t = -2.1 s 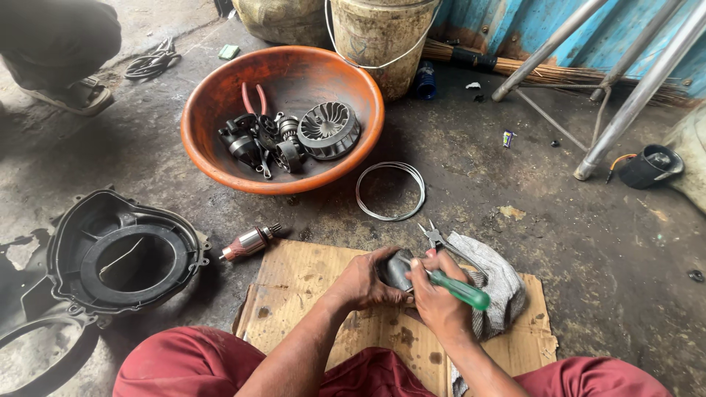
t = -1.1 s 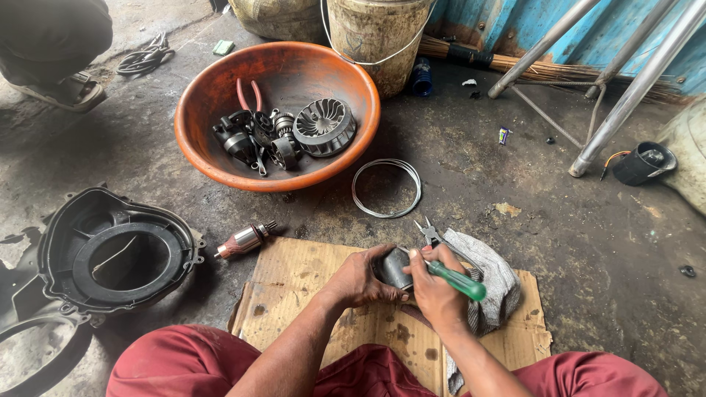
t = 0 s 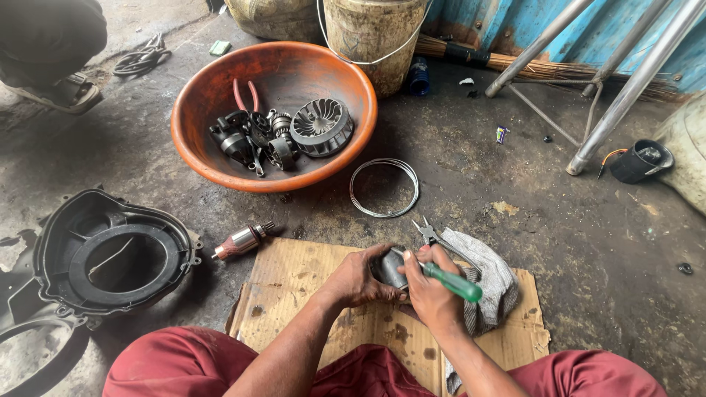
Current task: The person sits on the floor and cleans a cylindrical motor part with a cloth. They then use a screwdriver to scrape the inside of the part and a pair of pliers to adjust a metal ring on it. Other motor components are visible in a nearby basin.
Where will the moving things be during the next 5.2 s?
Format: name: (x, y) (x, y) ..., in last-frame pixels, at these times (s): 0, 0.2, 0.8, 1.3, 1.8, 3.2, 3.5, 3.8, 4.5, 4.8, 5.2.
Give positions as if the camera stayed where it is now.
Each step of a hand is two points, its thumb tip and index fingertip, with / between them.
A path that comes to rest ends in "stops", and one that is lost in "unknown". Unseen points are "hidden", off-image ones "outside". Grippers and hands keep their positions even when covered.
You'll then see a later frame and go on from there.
dark cylindrical motor housing: (390, 268) (392, 268) (392, 268) (395, 268) (394, 264) (402, 253) (405, 261) (433, 282) (407, 261) (422, 267) (386, 244)
green-handled screwdriver: (440, 277) (447, 284) (449, 281) (455, 282) (463, 272) (340, 295) stops
grey cloth rag: (490, 280) (490, 280) (490, 280) (490, 280) (490, 280) (416, 253) (421, 278) (491, 321) (432, 245) (440, 297) (398, 246)
left hand: (403, 304)/(390, 242) (403, 304)/(392, 244) (403, 304)/(396, 240) (402, 302)/(398, 242) (389, 291)/(381, 238) (384, 220)/(402, 245) (414, 239)/(410, 233) (420, 247)/(421, 246) (407, 236)/(396, 238) (406, 244)/(405, 240) (372, 216)/(379, 230)
right hand: (408, 260)/(412, 273) (410, 263)/(415, 276) (412, 260)/(416, 272) (418, 260)/(422, 272) (437, 278)/(443, 284) (407, 272)/(419, 234) (438, 239)/(423, 241) (442, 243)/(421, 248) (424, 245)/(413, 233) (446, 234)/(419, 241) (416, 265)/(419, 231)

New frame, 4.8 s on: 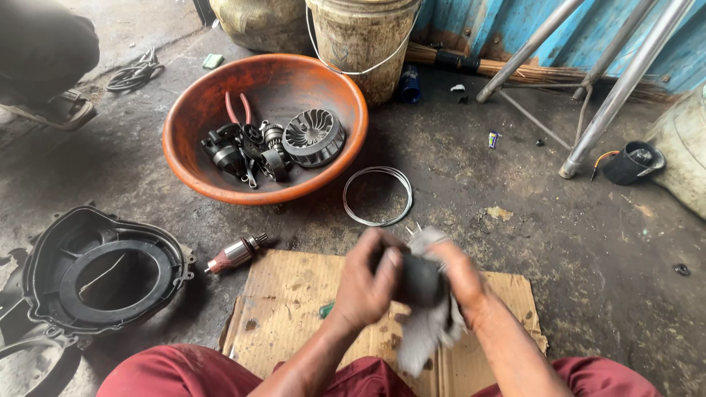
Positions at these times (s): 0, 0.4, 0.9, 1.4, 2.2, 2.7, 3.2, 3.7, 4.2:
dark cylindrical motor housing: (415, 279) (377, 256) (404, 279) (399, 271) (398, 270) (407, 275) (398, 279) (396, 252) (421, 283)
grey cloth rag: (432, 309) (386, 259) (415, 309) (415, 276) (411, 267) (453, 264) (401, 308) (416, 262) (441, 325)
left hand: (395, 256)/(395, 252) (364, 229)/(371, 242) (406, 260)/(402, 252) (391, 239)/(385, 251) (392, 233)/(389, 229) (388, 243)/(393, 244) (406, 261)/(395, 255) (399, 237)/(393, 235) (410, 258)/(401, 245)
right hand: (439, 245)/(413, 252) (407, 277)/(410, 242) (429, 245)/(401, 249) (417, 260)/(402, 253) (418, 269)/(417, 246) (476, 231)/(453, 222) (417, 254)/(394, 260) (409, 259)/(420, 228) (437, 248)/(426, 243)

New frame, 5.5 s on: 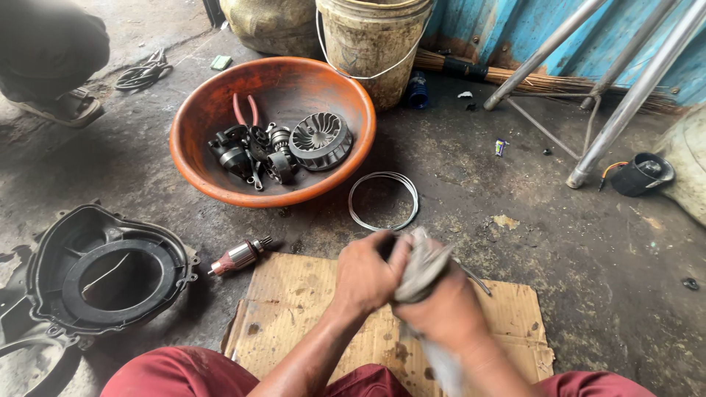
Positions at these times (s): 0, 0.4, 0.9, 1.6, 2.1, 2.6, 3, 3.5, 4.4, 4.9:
dark cylindrical motor housing: (397, 259) (411, 285) (408, 267) (414, 310) (398, 268) (408, 296) (378, 251) (379, 234) (373, 266) (385, 275)
grey cloth rag: (422, 278) (431, 325) (436, 309) (461, 341) (422, 276) (443, 324) (448, 277) (509, 307) stops
reddish-brown sandpaper strip: (428, 330) (428, 330) (428, 330) (428, 330) (428, 330) (428, 330) (428, 330) (413, 317) (415, 278) (418, 270)
left hand: (408, 240)/(394, 238) (425, 270)/(424, 249) (424, 262)/(418, 239) (417, 283)/(435, 266) (416, 258)/(407, 248) (413, 279)/(423, 254) (342, 211)/(370, 228) (380, 236)/(363, 215) (354, 243)/(371, 244) (374, 246)/(387, 255)
right hand: (391, 305)/(413, 252) (410, 312)/(399, 275) (401, 308)/(402, 280) (422, 326)/(401, 302) (381, 313)/(392, 282) (420, 325)/(396, 290) (458, 309)/(457, 242) (415, 332)/(413, 310) (409, 269)/(409, 258) (411, 263)/(413, 251)

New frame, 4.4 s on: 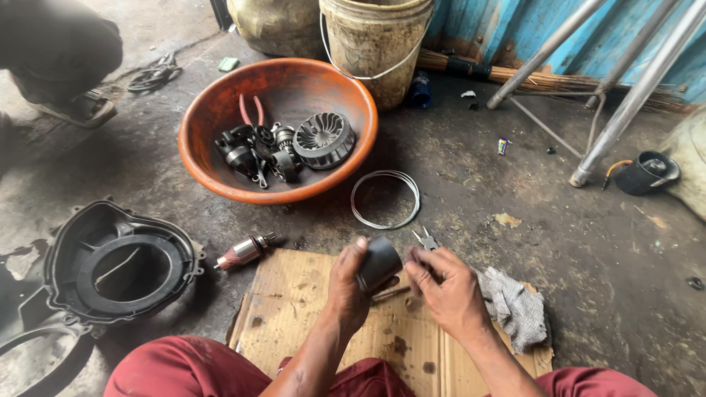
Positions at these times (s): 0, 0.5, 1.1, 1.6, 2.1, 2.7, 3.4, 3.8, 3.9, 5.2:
dark cylindrical motor housing: (376, 264) (389, 273) (388, 269) (359, 251) (382, 265) (405, 264) (407, 262) (397, 265) (400, 268) (369, 244)
grey cloth rag: (514, 307) (514, 307) (514, 307) (514, 307) (393, 254) (475, 249) (463, 256) (429, 275) (426, 277) (486, 280)
reddish-brown sandpaper strip: (415, 273) (420, 267) (412, 285) (393, 331) stops
left hand: (358, 240)/(375, 241) (377, 243)/(390, 253) (378, 236)/(386, 252) (330, 225)/(354, 228) (377, 239)/(381, 236) (390, 252)/(394, 239) (396, 257)/(397, 240) (402, 255)/(397, 239) (410, 263)/(403, 244) (334, 224)/(368, 224)
right hand: (412, 266)/(412, 256) (414, 261)/(416, 248) (407, 275)/(409, 264) (408, 297)/(429, 291) (412, 267)/(415, 242) (497, 218)/(470, 216) (468, 240)/(451, 230) (426, 265)/(417, 255) (428, 266)/(422, 256) (531, 299)/(558, 277)

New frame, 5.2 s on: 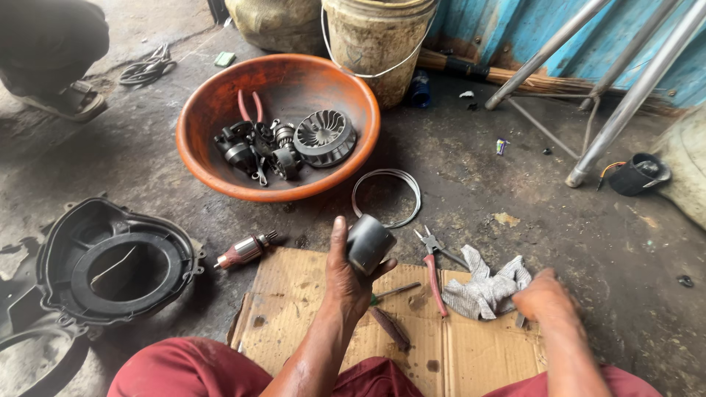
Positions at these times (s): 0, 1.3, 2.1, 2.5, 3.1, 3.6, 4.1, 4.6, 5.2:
dark cylindrical motor housing: (368, 245) (384, 255) (378, 260) (378, 258) (378, 265) (380, 265) stops
grey folded sandpaper piece: (522, 320) (420, 255) (405, 266) (414, 256) (407, 272) (409, 269) (416, 261) (411, 260) (393, 279)
left hand: (334, 224)/(367, 225) (350, 230)/(396, 245) (346, 236)/(380, 249) (344, 236)/(378, 251) (345, 241)/(383, 254) (348, 240)/(385, 253) (344, 240)/(378, 257) (352, 239)/(378, 255) (356, 240)/(381, 253)
right hand: (523, 298)/(548, 278) (422, 262)/(415, 246) (406, 274)/(403, 250) (408, 266)/(409, 240) (402, 272)/(404, 247) (407, 272)/(406, 252) (410, 271)/(412, 247) (406, 272)/(407, 249) (394, 279)/(390, 254)

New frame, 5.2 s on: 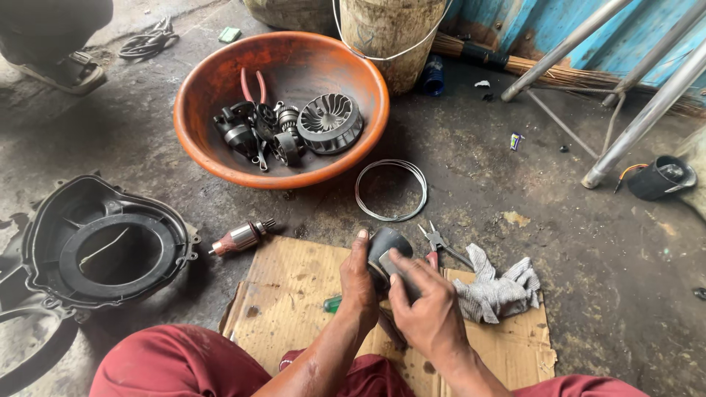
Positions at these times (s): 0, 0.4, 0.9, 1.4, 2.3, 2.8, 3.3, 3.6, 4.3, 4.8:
grey folded sandpaper piece: (398, 272) (421, 250) (420, 250) (412, 256) (425, 245) (423, 251) (432, 264) (415, 277) stops
left hand: (362, 230)/(387, 244) (347, 230)/(390, 245) (350, 231)/(386, 244) (345, 230)/(376, 242) (369, 224)/(401, 237) (369, 229)/(396, 236) (368, 234)/(390, 229) (364, 229)/(390, 234) (361, 232)/(388, 227) (361, 236)/(384, 222)
right hand: (399, 272)/(396, 247) (413, 260)/(416, 236) (411, 261)/(413, 239) (411, 268)/(410, 244) (423, 253)/(427, 227) (420, 257)/(420, 234) (423, 257)/(424, 235) (404, 267)/(402, 250) (396, 265)/(397, 251) (395, 267)/(396, 254)

